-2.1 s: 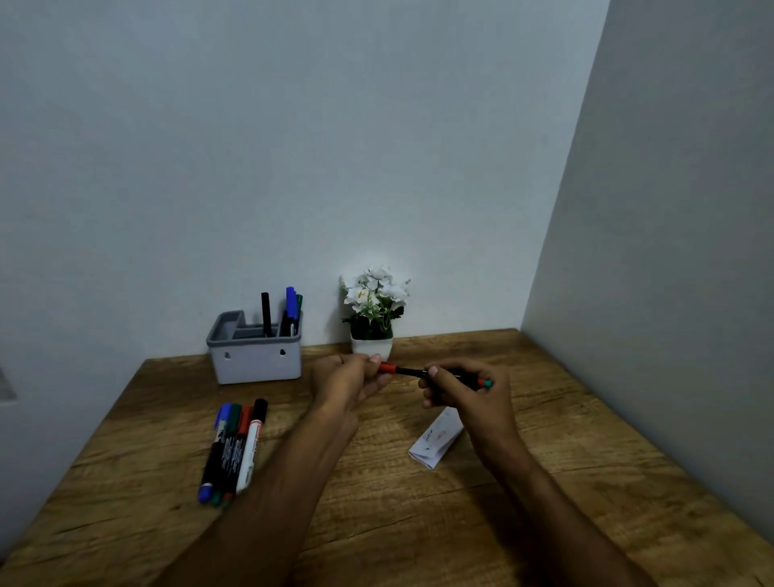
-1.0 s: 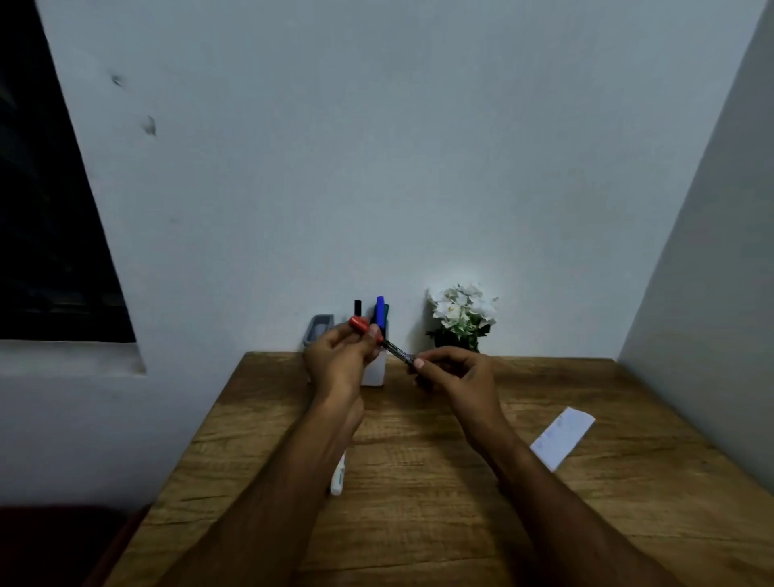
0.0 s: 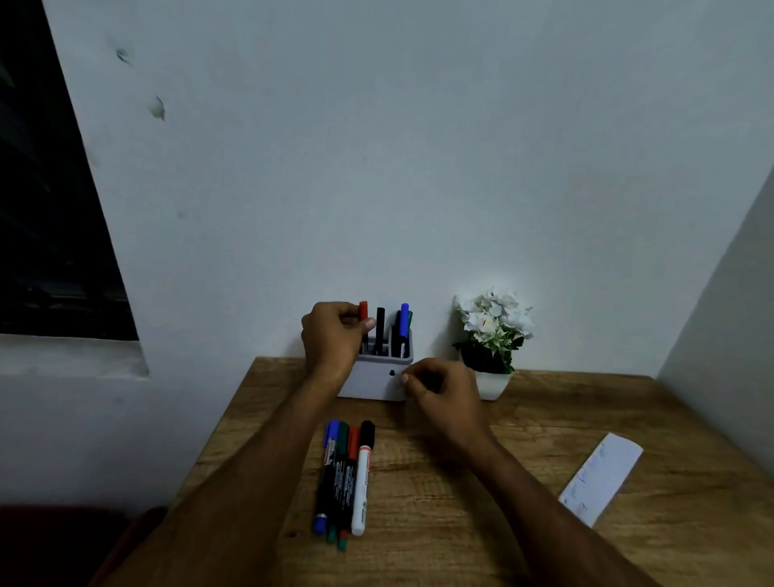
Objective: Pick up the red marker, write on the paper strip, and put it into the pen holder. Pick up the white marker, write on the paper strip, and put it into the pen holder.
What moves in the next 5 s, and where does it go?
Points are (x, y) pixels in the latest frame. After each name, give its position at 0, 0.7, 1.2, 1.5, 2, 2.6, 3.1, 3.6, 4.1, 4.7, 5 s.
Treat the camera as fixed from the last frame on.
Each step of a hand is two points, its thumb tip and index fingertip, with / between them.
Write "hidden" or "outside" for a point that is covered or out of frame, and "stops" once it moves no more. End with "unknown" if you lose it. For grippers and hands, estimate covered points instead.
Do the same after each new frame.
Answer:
white marker: (363, 478) (363, 478) (363, 478) (394, 496) (445, 452) (486, 444) (536, 469) (559, 468) (631, 444) (662, 478) (656, 474)
black marker cap: (368, 433) (368, 433) (368, 433) (386, 423) (417, 405) (455, 402) (445, 390) (474, 439) (466, 448) (472, 448) (472, 448)
left hand: (374, 319)/(360, 309) (371, 350)/(363, 342) (373, 416)/(370, 402) (390, 424)/(384, 412) (413, 392)/(415, 394) (442, 397)/(459, 393) (442, 390)/(459, 385) (485, 418)/(476, 417) (472, 430)/(453, 428) (583, 526)/(576, 482) (583, 529)/(586, 483)
right hand: (406, 376)/(401, 371) (390, 410)/(387, 409) (360, 446)/(381, 463) (377, 448)/(398, 468) (420, 416)/(430, 442) (471, 415)/(469, 439) (513, 442)/(504, 450) (534, 432)/(529, 417) (588, 446)/(575, 418) (610, 485)/(621, 471) (612, 489)/(607, 484)

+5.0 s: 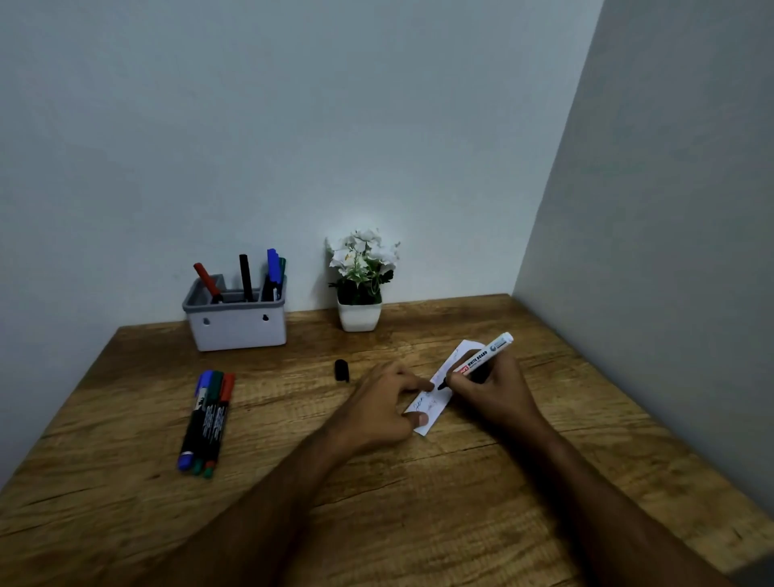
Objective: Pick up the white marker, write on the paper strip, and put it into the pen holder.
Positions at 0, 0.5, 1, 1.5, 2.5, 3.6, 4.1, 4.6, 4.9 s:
white marker: (479, 358) (477, 364) (475, 362) (477, 358) (480, 356) (496, 341) (470, 348) (441, 337) (411, 328)
black marker cap: (342, 370) (342, 370) (342, 370) (342, 370) (342, 370) hidden hidden (355, 337) (349, 328)
left hand: (430, 414)/(435, 379) (429, 415)/(436, 380) (429, 413)/(435, 379) (429, 413)/(435, 378) (430, 413)/(435, 378) (383, 360)/(385, 332) (350, 371)/(350, 370) (356, 335)/(353, 329) (347, 328)/(345, 323)
right hand: (452, 378)/(448, 375) (446, 385)/(444, 377) (446, 382)/(444, 375) (449, 377)/(447, 374) (453, 374)/(450, 374) (463, 344)/(462, 351) (440, 348)/(437, 351) (416, 334)/(416, 335) (385, 323)/(386, 324)

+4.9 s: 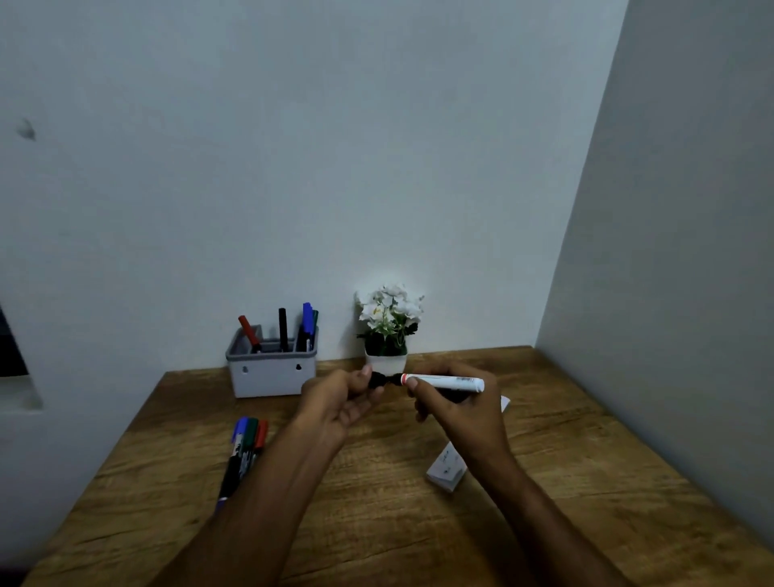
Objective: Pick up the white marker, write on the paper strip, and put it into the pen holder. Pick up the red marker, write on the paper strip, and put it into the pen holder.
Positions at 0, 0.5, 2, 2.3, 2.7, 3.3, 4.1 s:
white marker: (437, 381) (431, 380) (265, 321) (271, 336) stops
black marker cap: (377, 380) (385, 374) (260, 300) (264, 311) (268, 327) stops
red marker: (258, 444) (258, 444) (258, 444) (258, 444) (258, 444) (258, 444) (267, 479)
left hand: (376, 379)/(374, 374) (380, 375)/(379, 371) (271, 309)/(260, 294) (273, 313)/(263, 299) (251, 319)/(242, 305) (251, 427)/(251, 408) (259, 440)/(257, 417)
right hand: (412, 377)/(413, 377) (403, 372)/(405, 383) (299, 395)/(297, 380) (302, 402)/(299, 387) (294, 406)/(289, 393) (251, 436)/(268, 444) (251, 453)/(281, 454)

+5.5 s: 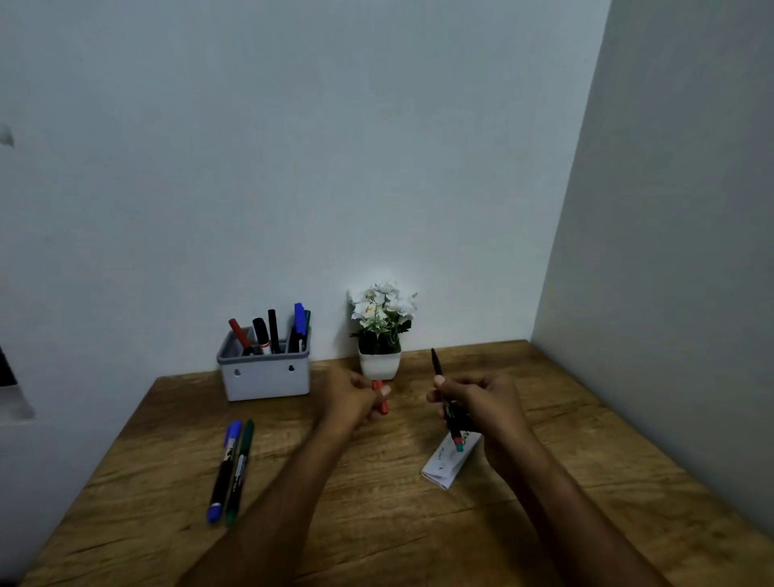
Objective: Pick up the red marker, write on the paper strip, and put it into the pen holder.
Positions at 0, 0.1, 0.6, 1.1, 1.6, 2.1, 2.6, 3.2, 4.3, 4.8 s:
red marker: (447, 402) (455, 403) (512, 386) (512, 392) (511, 396) (507, 400) (509, 396) (508, 392) (521, 390) (493, 387)
red marker cap: (380, 397) (386, 404) (389, 417) stops
left hand: (388, 387)/(377, 391) (398, 394)/(381, 398) (395, 397)/(385, 405) (441, 420)/(451, 403) (455, 443)/(464, 416) (455, 443)/(465, 420) (456, 443)/(465, 419) (455, 442)/(464, 419) (455, 434)/(461, 415) (388, 394)/(383, 376)
right hand: (437, 378)/(432, 388) (445, 383)/(448, 365) (485, 383)/(479, 369) (481, 397)/(480, 391) (482, 409)/(478, 413) (479, 416)/(470, 419) (479, 412)/(474, 417) (484, 409)/(480, 416) (492, 398)/(487, 403) (458, 392)/(459, 393)

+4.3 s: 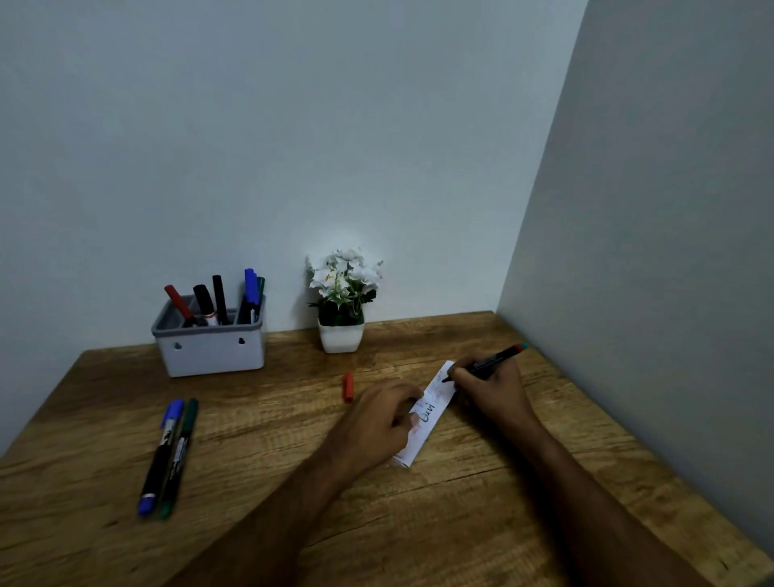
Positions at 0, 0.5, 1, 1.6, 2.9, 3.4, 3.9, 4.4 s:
red marker: (486, 364) (458, 361) (435, 376) (397, 369) (288, 347) (207, 277) (219, 273) (216, 276)
red marker cap: (348, 387) (348, 391) (342, 377) (334, 358) (238, 323) (185, 242) (208, 238) (208, 245)
left hand: (418, 410)/(425, 390) (349, 369)/(345, 349) (346, 381)/(349, 381) (334, 355)/(329, 350) (255, 330)/(240, 315) (200, 251)/(189, 240) (214, 248)/(205, 240) (213, 254)/(202, 244)
right hand: (457, 371)/(451, 377) (423, 366)/(423, 367) (422, 368)/(408, 365) (380, 360)/(375, 363) (292, 381)/(288, 346) (268, 383)/(251, 360) (278, 380)/(256, 358) (276, 381)/(257, 361)

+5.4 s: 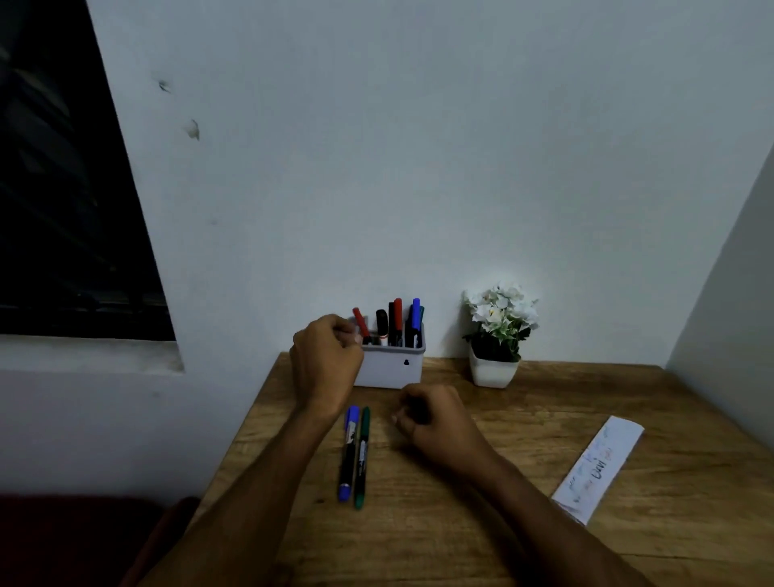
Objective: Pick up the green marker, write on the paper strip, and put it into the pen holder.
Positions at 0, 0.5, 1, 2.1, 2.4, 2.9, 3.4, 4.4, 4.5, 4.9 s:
green marker: (363, 456) (364, 460) (378, 443) (560, 428) (653, 389) (686, 418) (668, 419) stops
green marker cap: (365, 421) (367, 423) (376, 404) (466, 386) (494, 394) hidden hidden (568, 448) stops
left hand: (355, 336)/(356, 329) (353, 421)/(352, 408) (361, 394)/(357, 401) (460, 363)/(473, 377) (494, 396)/(512, 394) (594, 453)/(601, 432) (588, 454)/(603, 434) (585, 454)/(559, 402) stops
right hand: (397, 414)/(389, 411) (357, 444)/(377, 445) (370, 427)/(385, 440) (542, 400)/(532, 391) (634, 397)/(615, 376) (636, 424)/(638, 419) (626, 430)/(627, 435) (621, 434)/(621, 440) stops

